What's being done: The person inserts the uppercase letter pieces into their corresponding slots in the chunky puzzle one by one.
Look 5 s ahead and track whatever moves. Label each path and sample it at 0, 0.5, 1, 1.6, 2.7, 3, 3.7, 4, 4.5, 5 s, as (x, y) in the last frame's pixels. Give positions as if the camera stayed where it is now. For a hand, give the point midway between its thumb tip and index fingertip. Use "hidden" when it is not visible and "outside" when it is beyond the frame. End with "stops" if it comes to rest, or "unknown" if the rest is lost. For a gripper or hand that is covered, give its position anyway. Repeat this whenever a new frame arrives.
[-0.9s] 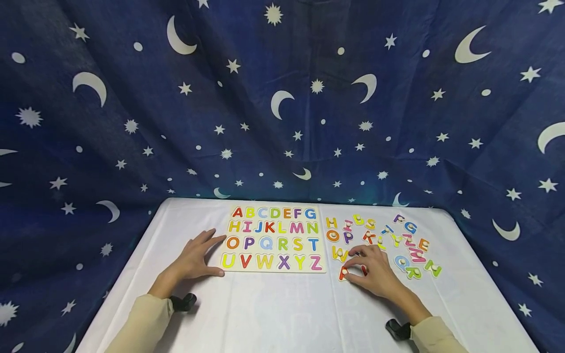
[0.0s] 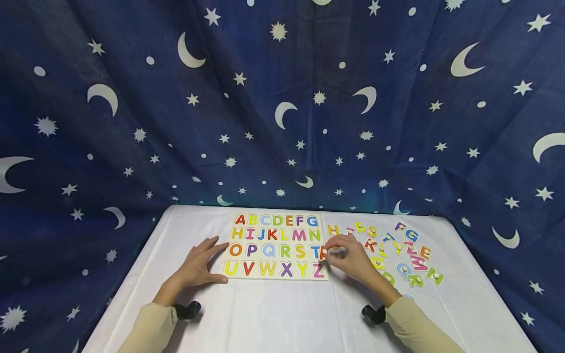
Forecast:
red letter A piece: (324, 253) (282, 222) (249, 217) (237, 222) stops
right hand: (327, 256) (284, 223) (251, 216) (240, 222) (246, 218) (260, 218) (340, 213) (360, 221) (362, 228) (362, 228)

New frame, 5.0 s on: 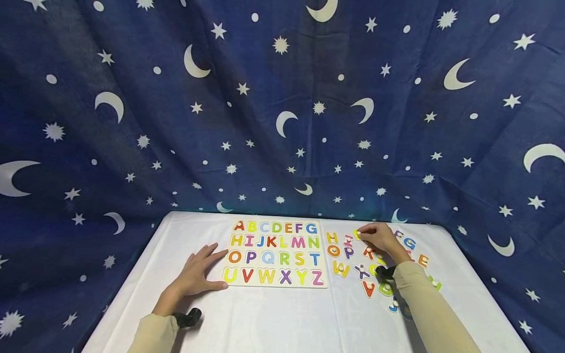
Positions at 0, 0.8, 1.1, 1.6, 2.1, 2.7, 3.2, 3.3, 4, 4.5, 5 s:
yellow letter B piece: (358, 234) (350, 229) (336, 226) (299, 224) (263, 222) (251, 226) stops
right hand: (361, 235) (354, 228) (340, 226) (301, 223) (265, 222) (252, 227) (251, 227) (252, 227) (256, 224) (284, 222) (306, 226)

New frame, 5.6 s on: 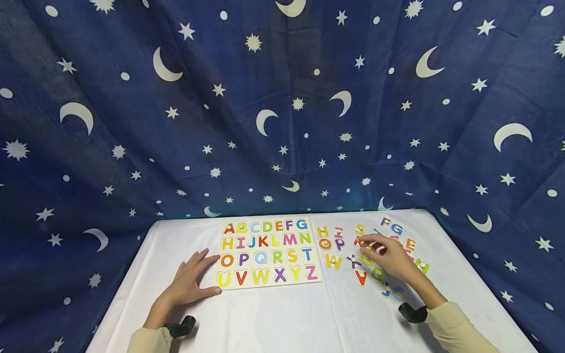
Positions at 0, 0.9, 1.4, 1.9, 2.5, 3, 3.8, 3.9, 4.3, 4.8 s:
light blue letter C piece: (398, 293) (397, 294) (398, 293) (390, 273) (330, 230) (285, 225) (253, 227) stops
right hand: (362, 247) (399, 294) (401, 296) (392, 275) (332, 231) (287, 223) (255, 228) stops

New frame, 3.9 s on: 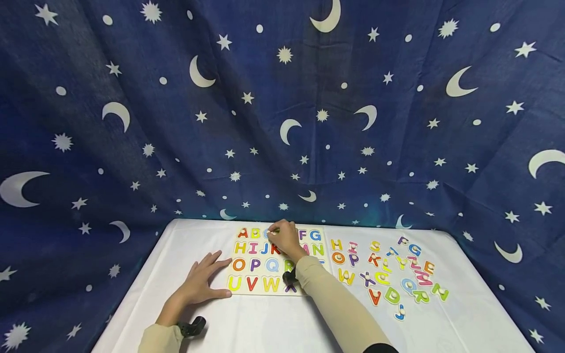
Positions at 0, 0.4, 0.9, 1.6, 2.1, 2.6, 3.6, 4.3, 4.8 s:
right hand: (269, 235) (269, 235) (269, 234) (278, 231) (300, 239) (321, 244) (371, 256) (397, 294) (399, 297)

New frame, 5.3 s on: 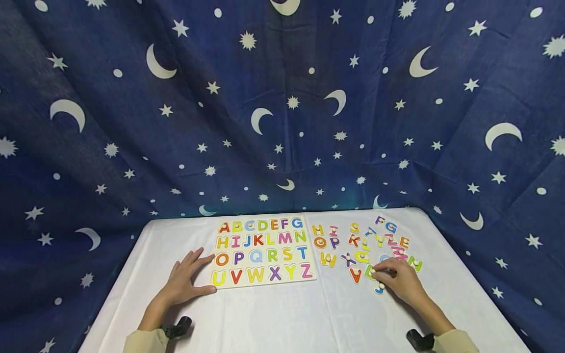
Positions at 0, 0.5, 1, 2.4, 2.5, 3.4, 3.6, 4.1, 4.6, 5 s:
green letter D piece: (371, 273) (369, 264) (343, 242) (263, 225) stops
right hand: (377, 274) (375, 265) (347, 243) (271, 224) (270, 225) (263, 226) (263, 226) (276, 223) (304, 227) (326, 233)

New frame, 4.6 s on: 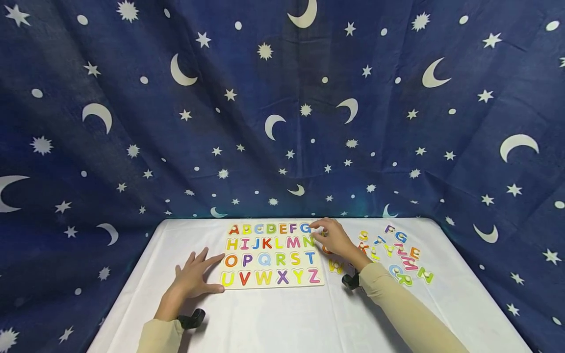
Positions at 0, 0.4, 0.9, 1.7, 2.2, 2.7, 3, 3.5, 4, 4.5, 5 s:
orange letter E piece: (415, 253) (415, 253) (414, 253) (413, 253) (414, 252) (413, 253) (414, 253) (401, 239) (356, 229) (315, 227) (290, 227)
right hand: (312, 232) (334, 238) (378, 233) (419, 254) (422, 254) (422, 255) (421, 255) (407, 241) (360, 229) (318, 228) (291, 228)

